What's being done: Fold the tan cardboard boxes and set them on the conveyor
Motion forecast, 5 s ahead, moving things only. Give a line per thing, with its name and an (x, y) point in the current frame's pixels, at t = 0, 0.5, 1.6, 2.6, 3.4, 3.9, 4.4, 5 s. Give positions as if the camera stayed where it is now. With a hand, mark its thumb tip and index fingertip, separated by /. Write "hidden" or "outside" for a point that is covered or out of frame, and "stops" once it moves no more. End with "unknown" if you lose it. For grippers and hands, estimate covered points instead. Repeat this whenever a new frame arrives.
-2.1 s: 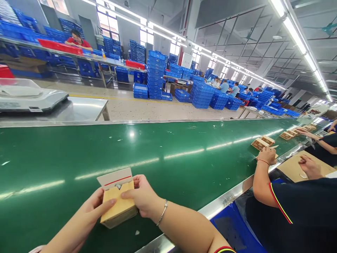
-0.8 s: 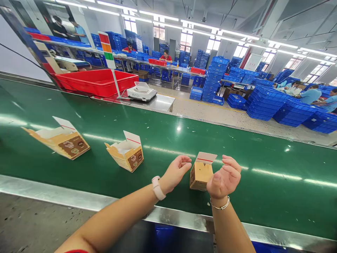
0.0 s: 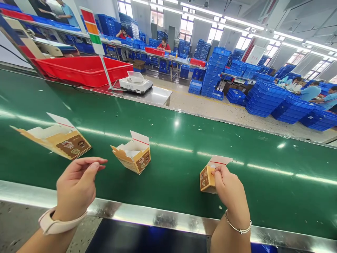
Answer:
tan cardboard box: (210, 177) (261, 186) (261, 186) (261, 186) (261, 186) (261, 186) hidden hidden
tan cardboard box: (134, 155) (134, 155) (168, 164) (217, 170) stops
tan cardboard box: (59, 141) (59, 141) (59, 141) (146, 159) (173, 170) (222, 181) stops
tan cardboard box: hidden outside outside outside outside outside (86, 151) (153, 160)
left hand: (101, 160)/(94, 162) (131, 159)/(130, 142) (169, 160)/(164, 153) (148, 166)/(136, 154) (173, 167)/(178, 157) (133, 153)/(123, 146) unknown
right hand: (217, 171)/(215, 176) (199, 171)/(196, 165) (173, 164)/(178, 158) (148, 195)/(150, 170) (177, 167)/(185, 156) (198, 166)/(204, 160) (173, 197)/(170, 190) (160, 179)/(167, 157)

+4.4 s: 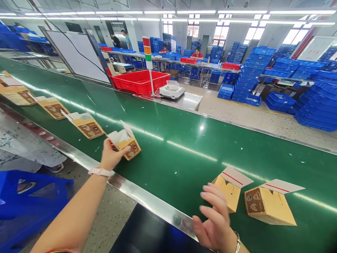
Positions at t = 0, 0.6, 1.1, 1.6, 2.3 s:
tan cardboard box: (139, 153) (189, 171) (204, 178) (216, 187) (231, 193)
right hand: (202, 214)/(201, 207) (187, 188)/(196, 167) (206, 178)/(200, 178) unknown

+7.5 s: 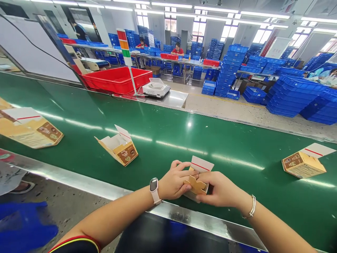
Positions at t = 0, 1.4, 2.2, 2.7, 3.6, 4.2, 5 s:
tan cardboard box: (197, 183) (235, 199) (265, 207) (265, 207) (265, 207) hidden hidden
tan cardboard box: (120, 148) (120, 148) (120, 148) (174, 159) (308, 193) stops
tan cardboard box: (32, 130) (32, 130) (32, 130) (32, 130) (32, 130) (130, 144) (182, 174)
left hand: (192, 186)/(199, 181) (229, 191)/(226, 179) (142, 168)/(137, 156) (171, 156)/(171, 161) (184, 153)/(179, 149) (140, 150)/(124, 144) (174, 167)/(175, 171)
right hand: (196, 192)/(194, 185) (238, 193)/(239, 189) (188, 221)/(189, 198) (176, 164)/(176, 166) (203, 162)/(213, 155) (167, 187)/(168, 177) (185, 169)/(188, 167)

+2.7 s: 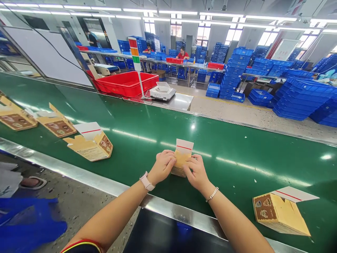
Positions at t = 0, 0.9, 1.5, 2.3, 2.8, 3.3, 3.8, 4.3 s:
tan cardboard box: (181, 162) (326, 200) stops
tan cardboard box: (91, 144) (91, 144) (137, 146) (191, 177) (205, 183) (219, 194) (232, 193) (232, 193)
tan cardboard box: (57, 124) (57, 124) (57, 124) (57, 124) (57, 124) (57, 124) (57, 124) (147, 145)
left hand: (176, 159)/(176, 163) (190, 156)/(185, 151) (146, 152)/(131, 146) (180, 170)/(181, 173) (198, 179)/(197, 169) (194, 175)/(191, 170) (108, 148)/(86, 149) (155, 152)/(141, 141)
right hand: (181, 166)/(181, 169) (209, 166)/(219, 159) (174, 189)/(174, 180) (190, 172)/(194, 170) (198, 178)/(196, 168) (209, 183)/(208, 171) (237, 193)/(245, 184) (189, 209)/(181, 204)

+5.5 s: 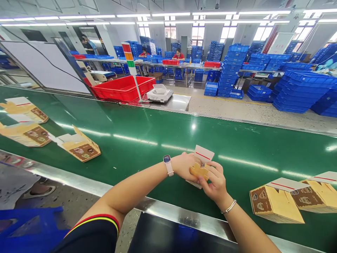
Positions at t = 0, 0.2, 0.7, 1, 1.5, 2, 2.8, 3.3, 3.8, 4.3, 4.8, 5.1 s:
tan cardboard box: (199, 170) (205, 172) (216, 173) (220, 178) (230, 183) (271, 188) (271, 188) (271, 188) (271, 188) (271, 188) hidden hidden
tan cardboard box: (79, 146) (79, 146) (79, 146) (79, 146) (79, 146) (79, 146) (162, 150) (164, 156) (176, 160) (264, 183) stops
tan cardboard box: (27, 134) (27, 134) (27, 134) (27, 134) (27, 134) (27, 134) (27, 134) (27, 134) (27, 134) (27, 134) (119, 148) (151, 165)
right hand: (202, 174)/(199, 174) (206, 176)/(201, 178) (221, 171)/(224, 184) (225, 176)/(232, 174) (232, 178)/(235, 169) (246, 206)/(270, 203) (169, 161)/(169, 144) (171, 148)/(175, 150) (180, 153)/(184, 148) (203, 159)/(206, 156) (191, 175)/(197, 185) (166, 181)/(164, 162)

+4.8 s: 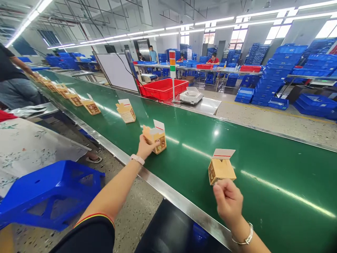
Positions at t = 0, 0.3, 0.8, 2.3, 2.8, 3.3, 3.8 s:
tan cardboard box: (156, 139) (189, 159) (198, 173) (231, 199) (249, 207) (267, 213) (267, 213)
tan cardboard box: (126, 112) (126, 112) (126, 112) (126, 112) (126, 112) (126, 112) (185, 146)
left hand: (159, 141)/(148, 135) (186, 170)/(178, 153) (191, 188)/(194, 168) (230, 193)/(227, 184) (183, 161)/(179, 159) (141, 123)/(132, 122) (187, 159)/(181, 144)
right hand: (214, 182)/(218, 196) (186, 181)/(187, 162) (187, 191)/(193, 186) (229, 189)/(228, 184) (228, 222)/(236, 200) unknown

